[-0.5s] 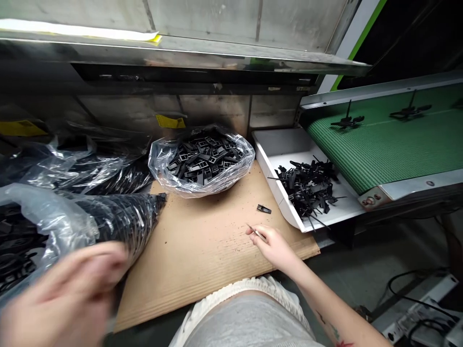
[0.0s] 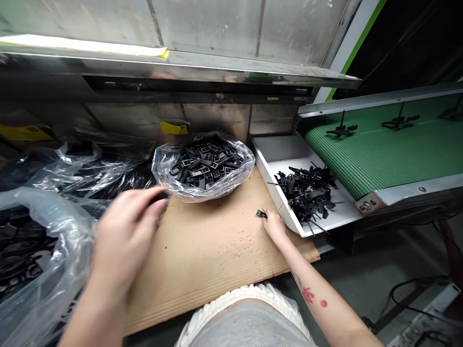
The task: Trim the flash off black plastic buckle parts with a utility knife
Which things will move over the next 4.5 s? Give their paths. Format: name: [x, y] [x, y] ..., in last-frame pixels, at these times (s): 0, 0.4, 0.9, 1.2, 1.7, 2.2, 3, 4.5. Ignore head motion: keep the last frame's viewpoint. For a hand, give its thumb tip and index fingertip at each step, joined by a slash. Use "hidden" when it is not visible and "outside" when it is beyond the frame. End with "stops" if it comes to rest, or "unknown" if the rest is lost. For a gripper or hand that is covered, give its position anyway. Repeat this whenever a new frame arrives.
utility knife: [267, 215] [261, 242] [256, 240] [274, 254] [277, 256] [297, 220] [266, 246] [303, 252]
flat black slotted buckle lever: [261, 214] [245, 219] [222, 243] [234, 246] [236, 247] [233, 249] [235, 246] [237, 252]
right hand: [260, 216]/[261, 213] [241, 224]/[241, 228] [254, 251]/[245, 232] [253, 254]/[244, 244] [255, 253]/[247, 246] [282, 216]/[274, 216] [244, 239]/[241, 247] [266, 259]/[255, 261]

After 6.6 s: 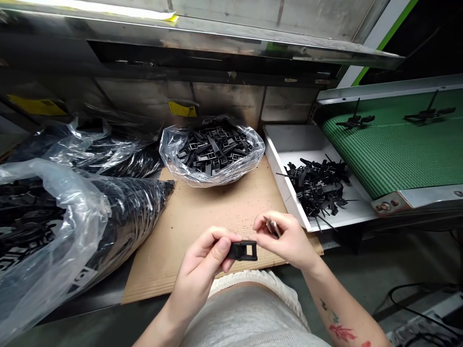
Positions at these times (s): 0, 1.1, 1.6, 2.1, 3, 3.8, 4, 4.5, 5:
utility knife: [273, 229] [280, 259] [265, 255] [276, 244] [278, 227] [272, 233] [267, 228] [273, 234] [319, 135]
flat black slotted buckle lever: [242, 251] [248, 255] [237, 227] [236, 232] [240, 241] [240, 238] [246, 243] [244, 245] [225, 198]
left hand: [230, 240]/[239, 244] [235, 239]/[244, 248] [242, 233]/[246, 227] [231, 238]/[241, 233] [235, 243]/[244, 241] [239, 241]/[245, 246] [244, 245]/[251, 247] [247, 244]/[250, 252] [244, 197]/[228, 208]
right hand: [250, 236]/[254, 233] [262, 255]/[250, 257] [245, 258]/[234, 248] [253, 244]/[243, 239] [257, 223]/[249, 231] [254, 219]/[256, 231] [244, 229]/[248, 244] [255, 228]/[260, 236] [305, 141]/[306, 149]

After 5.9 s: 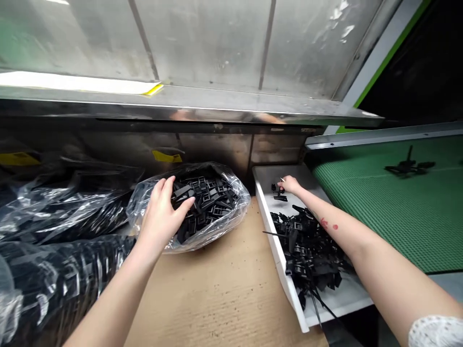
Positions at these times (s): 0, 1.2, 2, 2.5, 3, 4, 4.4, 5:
utility knife: [285, 181] [227, 326] outside outside outside outside outside outside
black plastic sprue runner: [279, 190] [208, 314] outside hidden hidden hidden hidden hidden
curved black buckle piece: hidden [189, 308] [217, 321] [216, 335] outside outside outside outside
flat black slotted buckle lever: [281, 198] [234, 299] stops
left hand: [195, 202]/[180, 184] [190, 332]/[198, 313] [228, 320]/[232, 307] unknown
right hand: [277, 187]/[278, 185] [193, 323]/[198, 311] outside unknown

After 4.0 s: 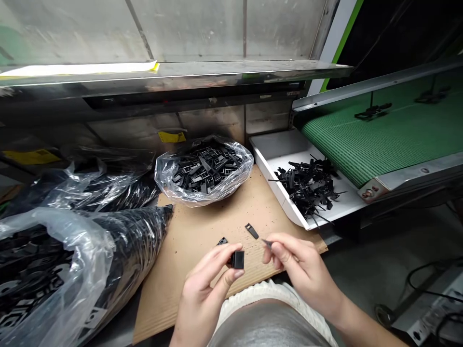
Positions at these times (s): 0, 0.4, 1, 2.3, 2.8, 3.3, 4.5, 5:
utility knife: [284, 253] [271, 257] [268, 223] [266, 251] [271, 284] [272, 252] [271, 237] [266, 253]
curved black buckle piece: [237, 259] [237, 257] [239, 248] [229, 251] [231, 252] [238, 254] [233, 251] [226, 252]
left hand: [239, 265]/[243, 251] [235, 263]/[242, 249] [241, 253]/[243, 239] [232, 255]/[232, 244] [231, 257]/[238, 248] [229, 260]/[242, 248] [239, 258]/[236, 238] [228, 259]/[233, 241]
right hand: [269, 245]/[258, 249] [252, 248]/[252, 267] [252, 223]/[254, 232] [248, 249]/[240, 261] [251, 283]/[248, 305] [253, 248]/[247, 260] [252, 237]/[248, 243] [253, 253]/[235, 252]

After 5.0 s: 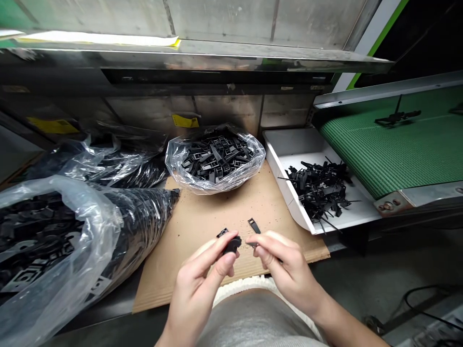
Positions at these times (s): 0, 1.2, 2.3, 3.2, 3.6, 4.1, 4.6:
utility knife: [273, 254] [259, 271] [265, 254] [278, 239] [266, 250] [269, 249] [270, 258]
curved black buckle piece: [222, 233] [222, 233] [233, 247] [237, 255] [244, 247] [233, 247] [236, 251]
right hand: [258, 251]/[240, 247] [246, 265]/[239, 269] [244, 251]/[243, 268] [259, 235]/[248, 238] [240, 249]/[237, 247] [259, 247]/[246, 243] [250, 253]/[250, 274]

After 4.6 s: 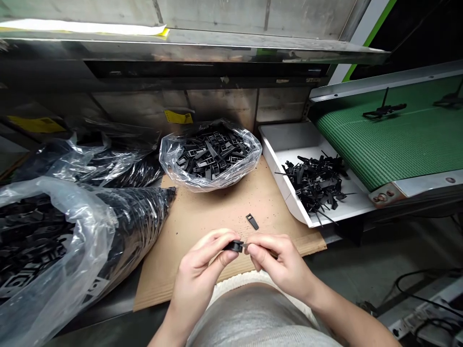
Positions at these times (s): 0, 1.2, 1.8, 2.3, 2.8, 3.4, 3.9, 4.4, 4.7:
utility knife: [268, 253] [276, 255] [281, 254] [287, 242] [279, 257] [274, 275] [268, 262] [280, 256] [284, 262]
curved black buckle piece: [234, 247] [228, 251] [239, 249] [248, 261] [246, 253] [244, 248] [236, 238] hidden hidden
left hand: [235, 252]/[243, 245] [230, 258]/[239, 249] [240, 257]/[248, 248] [248, 263]/[256, 258] [229, 257]/[249, 248] [234, 252]/[249, 242] [234, 250]/[236, 233] [216, 233]/[217, 228] [259, 216]/[254, 210]
right hand: [248, 249]/[249, 269] [256, 258]/[241, 257] [256, 257]/[247, 259] [264, 245]/[254, 234] [262, 249]/[262, 271] [252, 266]/[260, 291] [259, 240]/[247, 235] [267, 236]/[259, 237] [271, 240]/[262, 244]

